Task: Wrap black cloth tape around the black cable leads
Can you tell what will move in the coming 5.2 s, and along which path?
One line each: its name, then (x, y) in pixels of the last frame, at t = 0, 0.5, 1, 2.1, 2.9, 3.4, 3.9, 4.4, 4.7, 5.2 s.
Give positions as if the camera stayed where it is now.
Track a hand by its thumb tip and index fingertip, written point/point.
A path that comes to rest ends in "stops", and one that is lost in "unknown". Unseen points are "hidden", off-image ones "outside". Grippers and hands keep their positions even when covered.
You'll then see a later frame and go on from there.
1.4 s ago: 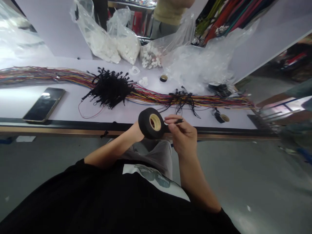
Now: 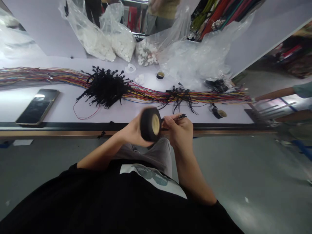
large black cloth tape roll: (151, 125) (152, 114) (145, 114) (148, 123) (154, 107) (155, 137) (152, 111) (146, 113) (162, 132) (154, 110)
black cable lead with connector: (172, 120) (167, 121) (171, 121) (172, 122) (170, 124) (172, 123) (174, 122) (178, 124) (182, 121) (174, 125)
left hand: (157, 139)/(159, 120) (156, 121)/(157, 123) (155, 123)/(155, 118) (155, 141)/(156, 113) (156, 121)/(152, 115) (155, 150)/(160, 126) (156, 122)/(154, 125) (151, 120)/(156, 120) (157, 145)/(157, 125) (155, 119)/(152, 117)
right hand: (164, 115)/(166, 119) (157, 119)/(158, 119) (159, 118)/(162, 123) (159, 119)/(164, 124) (159, 120)/(161, 124) unknown

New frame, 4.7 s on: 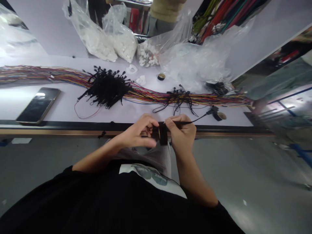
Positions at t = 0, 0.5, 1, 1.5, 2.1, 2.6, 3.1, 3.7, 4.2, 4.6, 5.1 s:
large black cloth tape roll: (162, 133) (154, 111) (159, 138) (155, 128) (150, 111) (148, 115) (150, 128) (155, 119) (158, 128) (163, 118) (161, 117)
black cable lead with connector: (182, 123) (175, 126) (185, 125) (179, 129) (176, 125) (181, 134) (183, 128) (182, 131) (170, 116) (157, 102) (147, 107)
left hand: (158, 146)/(157, 126) (156, 120)/(153, 118) (160, 152)/(159, 124) (151, 123)/(152, 122) (153, 123)/(153, 125) (152, 122)/(152, 124) (160, 150)/(158, 124) (156, 127)/(156, 127) (150, 124)/(152, 123) (152, 124)/(153, 124) (148, 125)/(147, 130)
right hand: (165, 118)/(168, 125) (160, 120)/(159, 123) (165, 119)/(166, 124) (165, 121)/(165, 126) (158, 121)/(159, 121) (159, 124)/(160, 129) (162, 122)/(163, 128) (160, 122)/(164, 129) (154, 126)/(152, 121) (155, 123)/(153, 117) (151, 125)/(148, 117)

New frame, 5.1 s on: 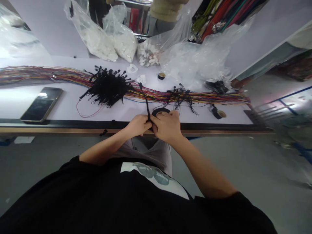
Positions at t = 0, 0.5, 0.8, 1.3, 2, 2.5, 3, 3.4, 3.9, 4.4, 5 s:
large black cloth tape roll: (161, 115) (175, 110) (180, 114) (180, 114) (179, 114) (169, 114) (169, 114) (169, 114) (163, 115) (167, 117) (179, 116)
black cable lead with connector: (147, 105) (157, 108) (163, 119) (105, 90) hidden hidden hidden hidden hidden hidden hidden
black cable lead with connector: hidden hidden hidden hidden hidden (162, 106) (167, 123) (148, 113) (155, 107) (163, 114) (168, 107)
left hand: (149, 123)/(147, 128) (155, 127)/(149, 133) (153, 129)/(151, 130) (111, 94)/(104, 89) (158, 92)/(157, 94) (157, 109)/(159, 108) (163, 126)/(161, 129) (152, 110)/(148, 114) (156, 108)/(158, 108) (162, 118)/(165, 118) (174, 113)/(167, 115)
right hand: (152, 123)/(149, 116) (171, 114)/(168, 107) (158, 117)/(163, 126) (176, 114)/(177, 111) (174, 119)/(174, 114) (165, 120)/(166, 113) (173, 110)/(171, 116) (171, 123)/(167, 115) (161, 119)/(161, 114) (161, 124)/(163, 115) (170, 120)/(177, 109)

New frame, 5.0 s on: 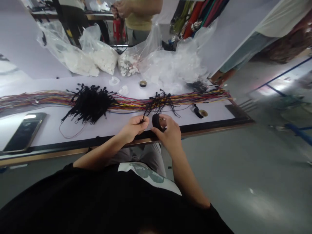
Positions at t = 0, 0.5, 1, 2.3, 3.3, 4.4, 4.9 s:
large black cloth tape roll: (159, 122) (151, 126) hidden (156, 114) (146, 109) (139, 111) (149, 131)
black cable lead with connector: (144, 116) (143, 120) (156, 118) (151, 128) (151, 120) (151, 123) (157, 121)
left hand: (150, 122)/(146, 124) (145, 120)/(146, 123) (147, 113)/(146, 112) (151, 127)/(147, 127) (149, 118)/(144, 116) (147, 116)/(145, 119) (142, 126)/(147, 121)
right hand: (151, 128)/(156, 116) (146, 126)/(147, 116) (156, 119)/(151, 119) (154, 126)/(146, 116) (152, 117)/(152, 120) (149, 120)/(150, 123) (151, 119)/(153, 122)

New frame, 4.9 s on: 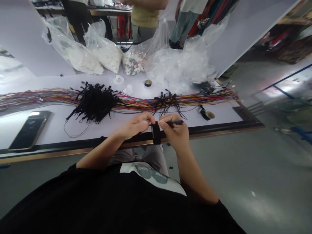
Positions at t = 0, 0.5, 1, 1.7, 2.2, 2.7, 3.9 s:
large black cloth tape roll: (156, 133) (152, 111) (147, 135) (150, 117) (144, 112) (150, 126) (154, 115)
black cable lead with connector: (165, 123) (162, 121) (168, 120) (163, 122) (165, 123) (169, 122) (175, 122)
left hand: (150, 129)/(153, 123) (154, 122)/(150, 116) (150, 151)/(153, 123) (151, 124)/(151, 125) (144, 112)/(150, 119) (152, 138)/(152, 125) (153, 128)/(151, 118)

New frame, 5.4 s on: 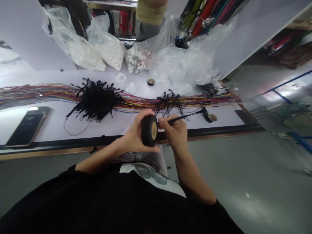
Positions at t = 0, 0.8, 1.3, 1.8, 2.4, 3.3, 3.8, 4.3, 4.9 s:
large black cloth tape roll: (150, 131) (148, 117) (146, 118) (147, 120) (155, 135) (152, 125) (150, 121) (151, 119) (146, 117)
black cable lead with connector: (178, 118) (176, 124) (179, 124) (178, 123) (178, 119) (165, 103) (139, 110) stops
left hand: (158, 151)/(153, 113) (153, 125)/(152, 128) (152, 127)/(151, 124) (154, 127)/(154, 125) (158, 150)/(159, 133) (147, 121)/(146, 124) (146, 127)/(142, 130) (143, 129)/(140, 133) (141, 132)/(137, 138)
right hand: (158, 118)/(162, 124) (155, 122)/(157, 124) (156, 122)/(158, 125) (156, 123)/(160, 127) (157, 121)/(161, 127) (147, 124)/(148, 122) (147, 126)/(141, 122) (146, 128)/(141, 123) (144, 122)/(139, 116)

